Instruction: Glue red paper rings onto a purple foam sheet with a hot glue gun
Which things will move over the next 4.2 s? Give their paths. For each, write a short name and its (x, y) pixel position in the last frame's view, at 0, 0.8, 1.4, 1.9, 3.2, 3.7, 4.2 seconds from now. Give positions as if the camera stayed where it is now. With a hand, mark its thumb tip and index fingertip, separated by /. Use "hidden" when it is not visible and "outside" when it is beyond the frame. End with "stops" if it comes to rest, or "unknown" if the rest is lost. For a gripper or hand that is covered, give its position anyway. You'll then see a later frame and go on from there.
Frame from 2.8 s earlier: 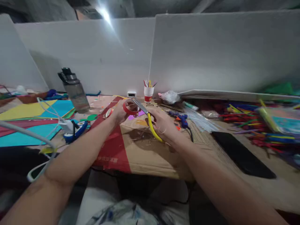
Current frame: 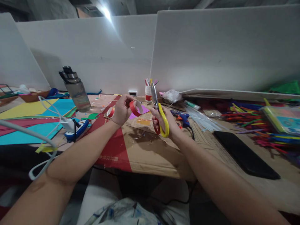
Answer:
red paper ring: (136, 108) (140, 113) (138, 108) (139, 106) hidden hidden (114, 113)
scissors with yellow and red handles: (159, 112) (159, 113) (157, 113) (157, 112) (154, 118) stops
left hand: (138, 102)/(134, 101) (146, 108)/(146, 109) (141, 104)/(140, 101) (141, 109)/(141, 98) unknown
right hand: (149, 107)/(151, 110) (150, 109)/(152, 109) (147, 112)/(151, 108) (146, 110)/(152, 106) (144, 118)/(147, 115) (144, 117)/(146, 116) (143, 119)/(147, 115)

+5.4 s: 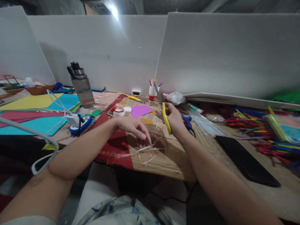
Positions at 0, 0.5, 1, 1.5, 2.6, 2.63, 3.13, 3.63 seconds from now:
scissors with yellow and red handles: (164, 111) (169, 107) (178, 103) (166, 111) (152, 124) (152, 124) (149, 123) (153, 133)
thin paper trimmings: (148, 151) (147, 161) (163, 189) stops
left hand: (149, 140)/(149, 147) (163, 144)/(163, 130) (164, 139)/(164, 126) (157, 138)/(156, 146) (160, 142)/(149, 143) (160, 141)/(149, 143) (160, 142)/(151, 142) (154, 123)/(152, 120)
right hand: (154, 110)/(158, 106) (158, 106)/(165, 100) (168, 99)/(173, 96) (156, 108)/(159, 108) (155, 128)/(155, 123) (155, 128)/(155, 123) (155, 129)/(151, 123) (159, 120)/(157, 117)

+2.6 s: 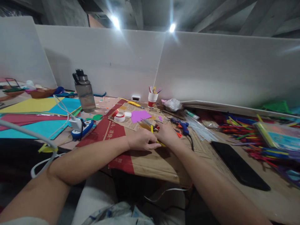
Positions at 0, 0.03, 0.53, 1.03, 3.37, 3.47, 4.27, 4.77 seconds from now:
scissors with yellow and red handles: (152, 129) (152, 130) (149, 129) (154, 139) (154, 159) (153, 163) (145, 115) (141, 118)
purple foam sheet: (140, 116) (140, 116) (140, 116) (140, 116) (137, 118) (138, 118) (156, 123) (147, 147)
left hand: (160, 146)/(149, 147) (160, 146)/(149, 147) (160, 147)/(151, 147) (154, 129)/(152, 125) (148, 151)/(147, 144) (147, 153)/(147, 145) (141, 116)/(140, 114) (140, 118)/(138, 115)
right hand: (155, 133)/(155, 129) (155, 133)/(155, 128) (155, 134)/(151, 128) (158, 126)/(157, 122) (139, 122)/(144, 116) (140, 120)/(144, 116) (163, 118)/(162, 116) (153, 113)/(149, 106)

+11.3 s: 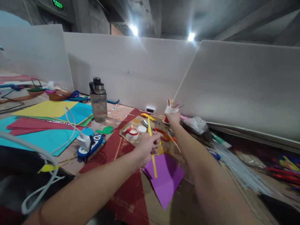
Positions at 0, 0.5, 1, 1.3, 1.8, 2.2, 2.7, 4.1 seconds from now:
red and white paper cup with pens: (170, 113) (175, 138) (173, 156) (174, 160) stops
yellow paper strip: (152, 148) (146, 137) (153, 142) (153, 142) (155, 142) (154, 144) (150, 135) (144, 127)
bunch of yellow paper strips: (172, 103) (176, 117) (171, 132) (173, 133) (172, 133) (177, 126) (186, 100) (147, 129)
left hand: (163, 135)/(157, 138) (159, 128)/(156, 129) (169, 143)/(157, 141) (173, 142)/(159, 142) (177, 143)/(160, 142) (174, 142)/(159, 141) (161, 128)/(158, 133) (158, 119)/(158, 127)
right hand: (167, 109)/(170, 108) (166, 137)/(178, 127) (162, 162)/(173, 143) (198, 157)/(194, 139) (175, 139)/(170, 133) (174, 125)/(174, 128) (197, 88)/(199, 91) (164, 105)/(166, 95)

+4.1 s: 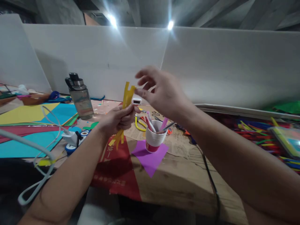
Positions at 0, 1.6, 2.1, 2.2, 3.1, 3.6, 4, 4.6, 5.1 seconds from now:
red and white paper cup with pens: (155, 138) (159, 137) (171, 104) (167, 98) (153, 102) stops
yellow paper strip: (123, 114) hidden (126, 122) (128, 123) (134, 131) (136, 132) (141, 137) (117, 105) (104, 139)
bunch of yellow paper strips: (126, 114) hidden (128, 122) (129, 123) (135, 132) (137, 133) (141, 137) (118, 106) (105, 140)
right hand: (136, 91)/(136, 81) (152, 148)/(149, 134) (160, 112)/(166, 100) (158, 103)/(166, 92) (151, 101)/(155, 100) (143, 110)/(142, 119) (139, 120)/(140, 125) (116, 92)/(115, 97) (97, 128)/(100, 128)

